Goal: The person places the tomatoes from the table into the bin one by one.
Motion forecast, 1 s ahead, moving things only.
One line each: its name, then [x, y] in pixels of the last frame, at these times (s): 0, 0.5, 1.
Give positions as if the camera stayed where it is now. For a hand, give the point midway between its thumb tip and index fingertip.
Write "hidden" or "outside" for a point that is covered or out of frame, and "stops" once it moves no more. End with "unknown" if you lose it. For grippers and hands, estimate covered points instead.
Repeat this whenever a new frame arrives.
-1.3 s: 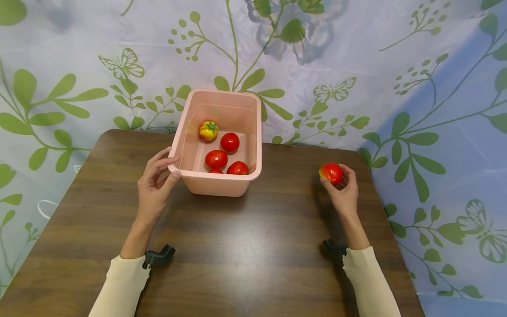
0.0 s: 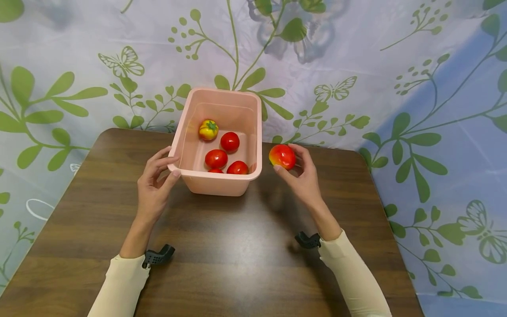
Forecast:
red and yellow tomato: [282, 158] [273, 151] [254, 150]
right hand: [287, 155] [276, 150] [260, 147]

